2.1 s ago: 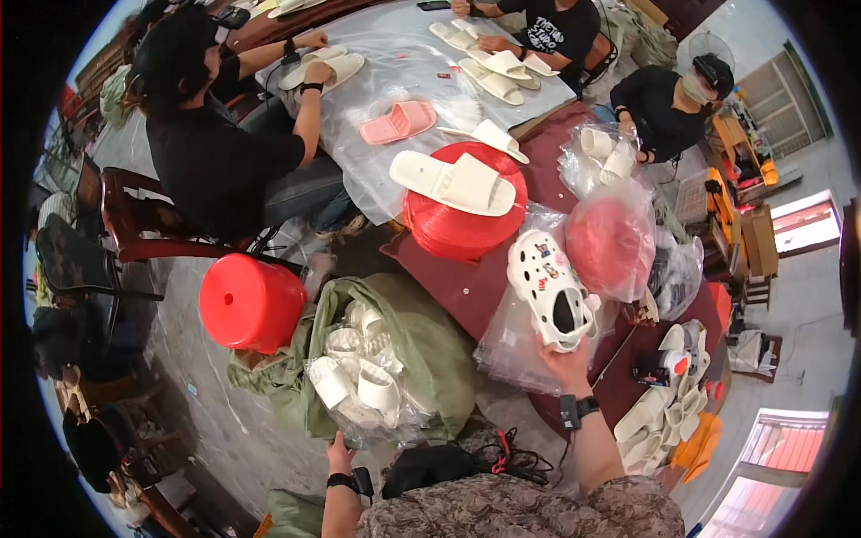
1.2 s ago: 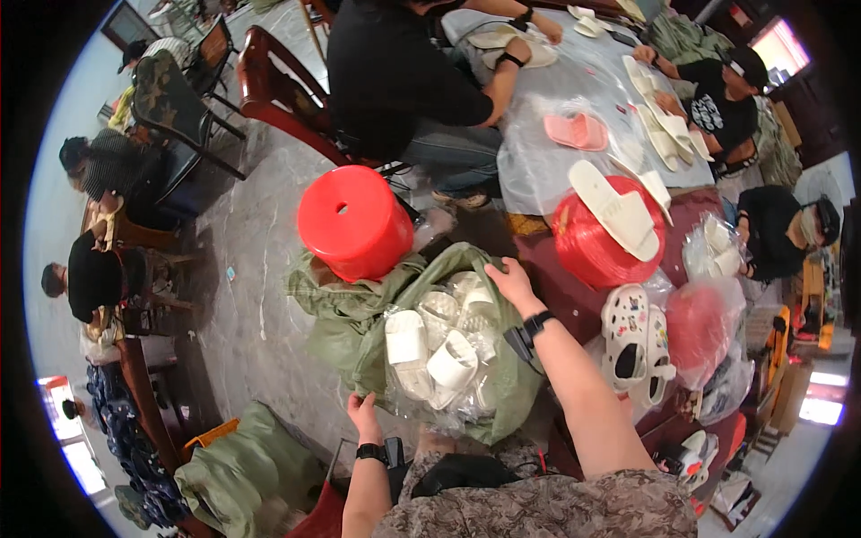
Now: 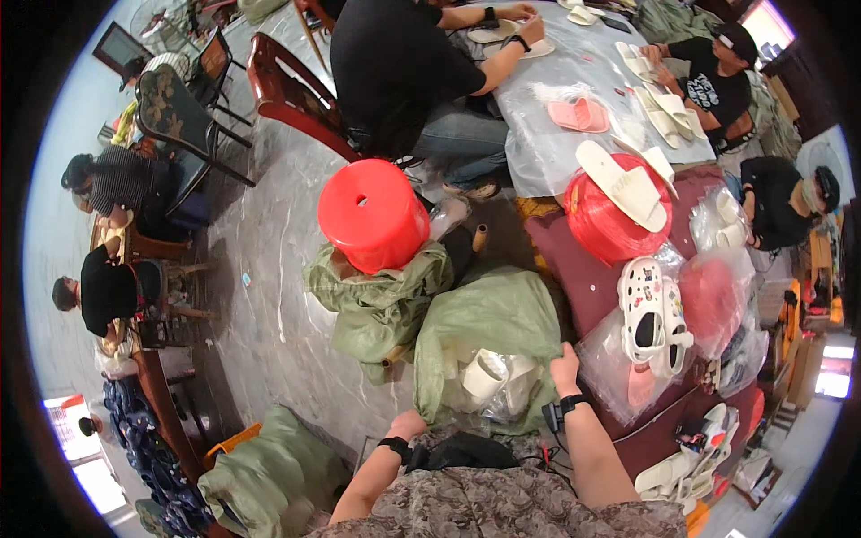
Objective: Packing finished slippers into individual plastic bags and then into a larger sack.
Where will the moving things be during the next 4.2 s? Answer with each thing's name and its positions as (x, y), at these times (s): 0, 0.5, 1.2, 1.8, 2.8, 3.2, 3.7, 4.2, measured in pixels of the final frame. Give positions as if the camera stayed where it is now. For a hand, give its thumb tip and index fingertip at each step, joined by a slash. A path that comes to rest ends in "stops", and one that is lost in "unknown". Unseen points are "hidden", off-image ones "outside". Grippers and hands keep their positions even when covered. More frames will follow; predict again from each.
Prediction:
green woven sack of bagged slippers: (488, 352) (503, 370) (474, 384) (448, 412) (455, 426) (418, 432) (353, 437) (303, 413)
left hand: (423, 425)/(417, 422) (406, 422)/(402, 417) (384, 404)/(381, 403) (368, 388)/(366, 380) (357, 407)/(356, 402) (332, 371)/(336, 369) (292, 374)/(304, 362) (263, 328)/(272, 321)
right hand: (559, 357)/(559, 347) (600, 384)/(591, 371) (539, 432)/(534, 423) (465, 466)/(465, 458) (470, 488)/(474, 485) (409, 495)/(416, 491) (318, 486)/(326, 486) (257, 453)/(262, 455)

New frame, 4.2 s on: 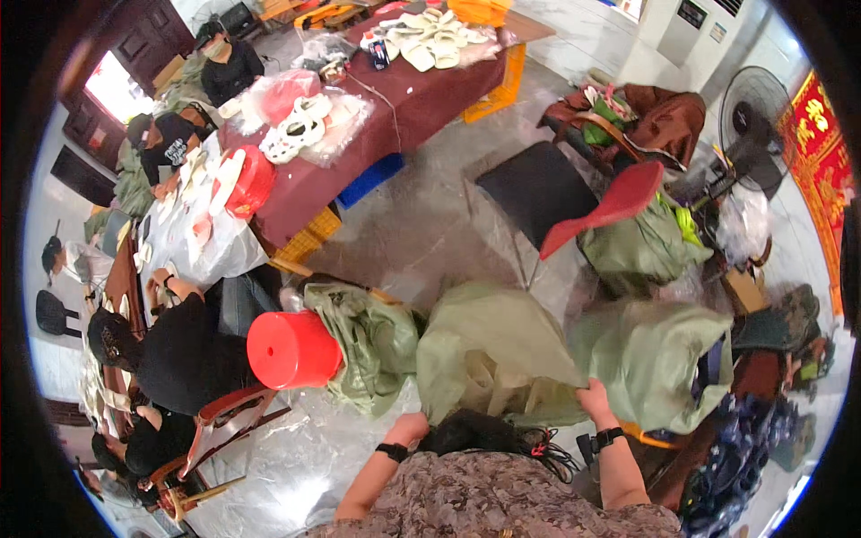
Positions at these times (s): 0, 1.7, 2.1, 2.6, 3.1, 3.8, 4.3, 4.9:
green woven sack of bagged slippers: (495, 356) (331, 484) (285, 485) (253, 492) (238, 502) (223, 523) (214, 528) (204, 532)
left hand: (427, 428)/(421, 423) (271, 477)/(272, 474) (239, 481)/(241, 480) (224, 496)/(227, 495) (213, 507)/(217, 505) (198, 516)/(200, 515) (191, 512)/(192, 511) (184, 523)/(185, 522)
right hand: (576, 389)/(580, 384) outside outside outside outside outside outside outside

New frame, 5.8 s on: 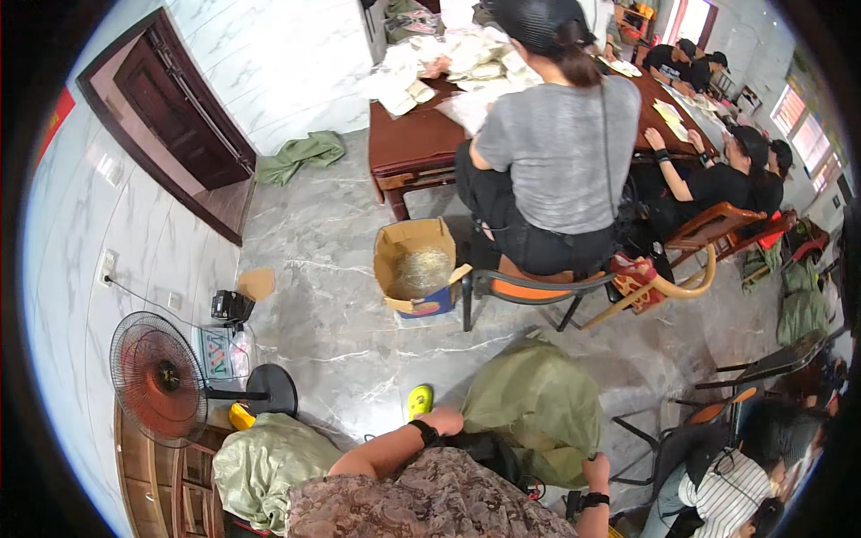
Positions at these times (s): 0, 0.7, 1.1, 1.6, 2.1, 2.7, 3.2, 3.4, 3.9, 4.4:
green woven sack of bagged slippers: (534, 406) (398, 398) (320, 388) (291, 336) (295, 243) (353, 216) (354, 220) (345, 218) stops
left hand: (451, 428)/(450, 429) (319, 446)/(321, 441) (253, 434)/(254, 432) (229, 383)/(233, 380) (221, 249)/(228, 249) (317, 201)/(316, 203) (313, 194)/(314, 193) (287, 184)/(288, 187) (322, 199)/(320, 213) (329, 214)/(330, 221)
right hand: (586, 462)/(594, 457) (454, 401)/(463, 392) (351, 363)/(362, 353) (320, 293)/(330, 287) (335, 217)/(345, 217) (381, 205)/(395, 203) (383, 223)/(403, 232) (376, 234)/(388, 247) (344, 408)/(342, 407) (399, 398)/(403, 400)

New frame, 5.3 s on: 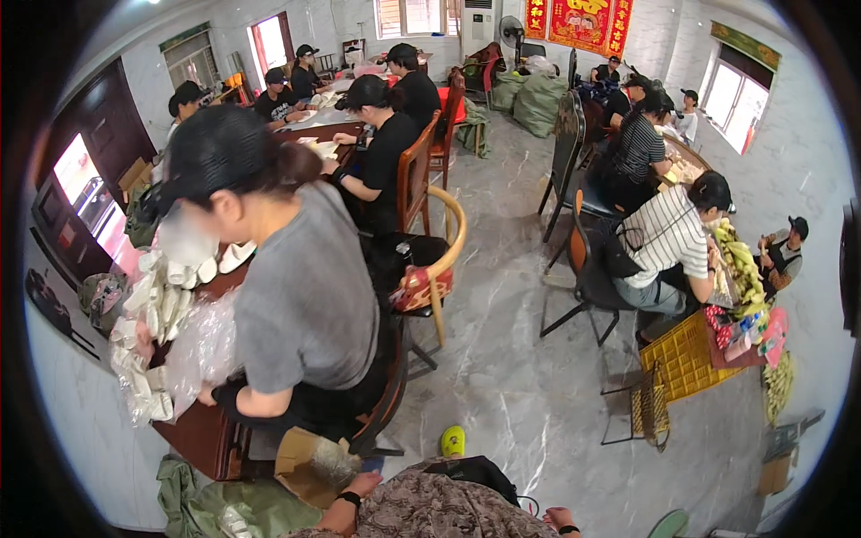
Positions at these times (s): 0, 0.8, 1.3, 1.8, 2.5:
left hand: (382, 475)/(380, 478) (460, 369)/(458, 368) (493, 411)/(490, 412) (424, 371)/(419, 383) (426, 530)/(423, 527)
right hand: (547, 509)/(544, 510) (570, 280)/(569, 279) (464, 235)/(457, 236) (441, 233)/(433, 234) (470, 321)/(455, 337)

